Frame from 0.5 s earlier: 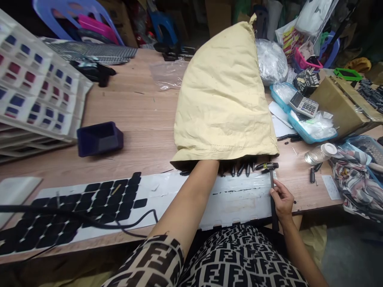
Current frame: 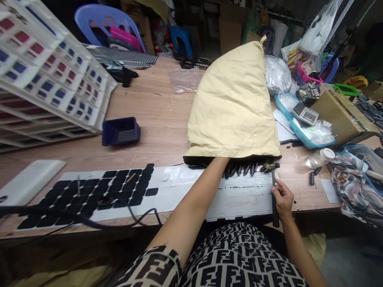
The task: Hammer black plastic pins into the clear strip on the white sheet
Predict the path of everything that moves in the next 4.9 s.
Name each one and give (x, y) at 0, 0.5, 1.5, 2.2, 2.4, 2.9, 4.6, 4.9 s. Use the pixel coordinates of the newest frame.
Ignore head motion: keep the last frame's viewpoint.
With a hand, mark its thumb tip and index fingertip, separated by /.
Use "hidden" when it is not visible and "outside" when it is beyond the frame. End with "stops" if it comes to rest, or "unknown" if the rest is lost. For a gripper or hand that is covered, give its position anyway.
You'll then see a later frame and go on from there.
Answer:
small mallet with black handle: (274, 191) (274, 190) (274, 189) (270, 199) (260, 202) (256, 201) (277, 192) (276, 191)
black plastic pin: hidden hidden (199, 174) (240, 189) (241, 188) (241, 188) hidden hidden
right hand: (273, 187)/(274, 179) (273, 186)/(274, 178) (272, 186)/(273, 177) (269, 205)/(269, 191) (260, 209)/(257, 194) (259, 210)/(254, 194) (275, 192)/(275, 181) (275, 192)/(274, 181)

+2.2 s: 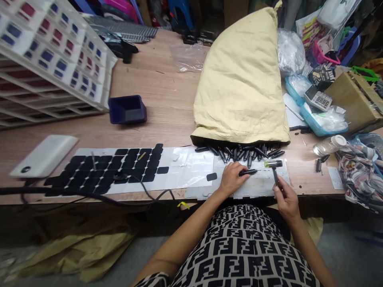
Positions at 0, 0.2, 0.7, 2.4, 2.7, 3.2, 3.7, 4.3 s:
small mallet with black handle: (278, 183) (268, 185) (264, 184) (285, 178) (284, 177) (284, 177) (278, 183) (265, 190)
black plastic pin: hidden hidden hidden hidden (225, 164) (220, 165) (250, 173) (249, 173)
left hand: (249, 175)/(248, 171) (249, 174)/(249, 171) (249, 174)/(250, 171) (248, 206)/(245, 203) (232, 166)/(230, 168) (222, 167)/(219, 167) (251, 175)/(250, 171) (250, 174)/(252, 172)
right hand: (277, 188)/(277, 175) (268, 191)/(265, 177) (266, 192)/(263, 177) (283, 177)/(282, 167) (283, 177)/(282, 167) (282, 178)/(282, 168) (276, 188)/(277, 175) (266, 194)/(262, 180)

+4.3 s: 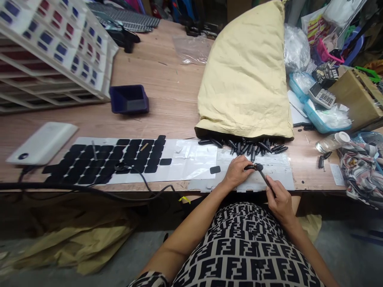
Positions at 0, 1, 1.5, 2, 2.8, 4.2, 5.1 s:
small mallet with black handle: (267, 183) (287, 176) (287, 176) (280, 178) (269, 183) (289, 176) (276, 184)
black plastic pin: hidden hidden (251, 156) (254, 167) (253, 168) hidden hidden
black plastic pin: hidden hidden hidden hidden hidden (243, 151) (257, 171)
left hand: (252, 169)/(254, 166) (259, 202)/(260, 197) (253, 160)/(249, 160) (251, 170)/(251, 167) (251, 171)/(252, 168) (244, 153)/(243, 151) (255, 174)/(255, 169)
right hand: (269, 188)/(265, 174) (286, 175)/(286, 166) (287, 176)/(287, 166) (278, 182)/(279, 170) (269, 188)/(266, 175) (288, 174)/(288, 166) (275, 191)/(275, 179)

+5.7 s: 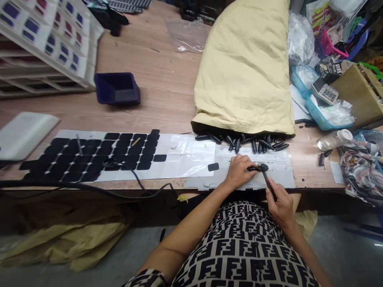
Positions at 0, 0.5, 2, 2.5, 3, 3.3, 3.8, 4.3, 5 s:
small mallet with black handle: (269, 184) (291, 174) (294, 175) (268, 180) (269, 181) (289, 174) (291, 173) (290, 174) (276, 178)
black plastic pin: hidden hidden hidden hidden hidden (237, 146) (237, 146) (237, 146) (255, 165)
left hand: (256, 171)/(257, 167) (257, 173)/(257, 169) (252, 167)/(251, 164) (253, 167)/(253, 163) (253, 167)/(253, 164) (255, 174)/(254, 170) (256, 200)/(259, 193) (236, 151)/(233, 151) (251, 168)/(250, 164)
right hand: (269, 190)/(268, 177) (288, 178)/(292, 169) (294, 176)/(297, 166) (268, 186)/(266, 172) (269, 185)/(267, 172) (287, 174)/(289, 165) (290, 172)/(292, 163) (290, 173)/(292, 164) (276, 184)/(276, 171)

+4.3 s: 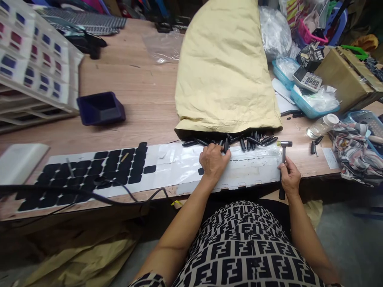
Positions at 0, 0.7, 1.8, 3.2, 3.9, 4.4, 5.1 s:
small mallet with black handle: (283, 165) (267, 172) (282, 165) (282, 165) (269, 172) (255, 177) (286, 161)
black plastic pin: (226, 145) (247, 162) (250, 170) hidden hidden hidden hidden
black plastic pin: (220, 145) (220, 145) (220, 145) (220, 148) (243, 163) (240, 164) (244, 168)
left hand: (226, 150)/(223, 151) (243, 165)/(242, 162) (246, 173)/(246, 170) (220, 151)/(218, 151) (242, 167)/(242, 162) (242, 166)/(242, 163) (244, 172)/(244, 168)
right hand: (283, 164)/(284, 155) (268, 177)/(266, 165) (280, 164)/(282, 155) (280, 165)/(283, 156) (269, 178)/(268, 166) (257, 183)/(252, 170) (283, 159)/(285, 151)

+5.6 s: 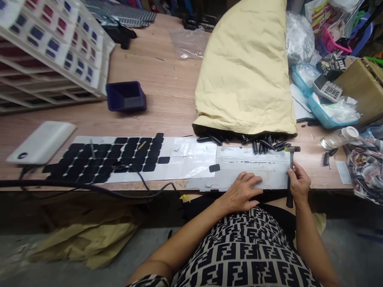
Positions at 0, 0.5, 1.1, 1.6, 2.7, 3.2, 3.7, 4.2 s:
small mallet with black handle: (291, 171) (292, 172) (291, 172) (268, 179) (289, 174) stops
black plastic pin: (216, 140) (218, 141) (256, 165) (253, 166) (257, 174) hidden hidden hidden
black plastic pin: hidden hidden (255, 147) (255, 147) (255, 147) (255, 147) (254, 147) (255, 164)
left hand: (260, 200)/(262, 193) (219, 139)/(216, 143) (254, 167)/(253, 165) (253, 168)/(254, 164) (253, 177)/(256, 173) (257, 201)/(257, 195) (255, 150)/(251, 152) (253, 166)/(252, 163)
right hand: (290, 169)/(292, 161) (289, 169)/(293, 160) (290, 171)/(293, 162) (269, 186)/(266, 173) (289, 172)/(290, 164) stops

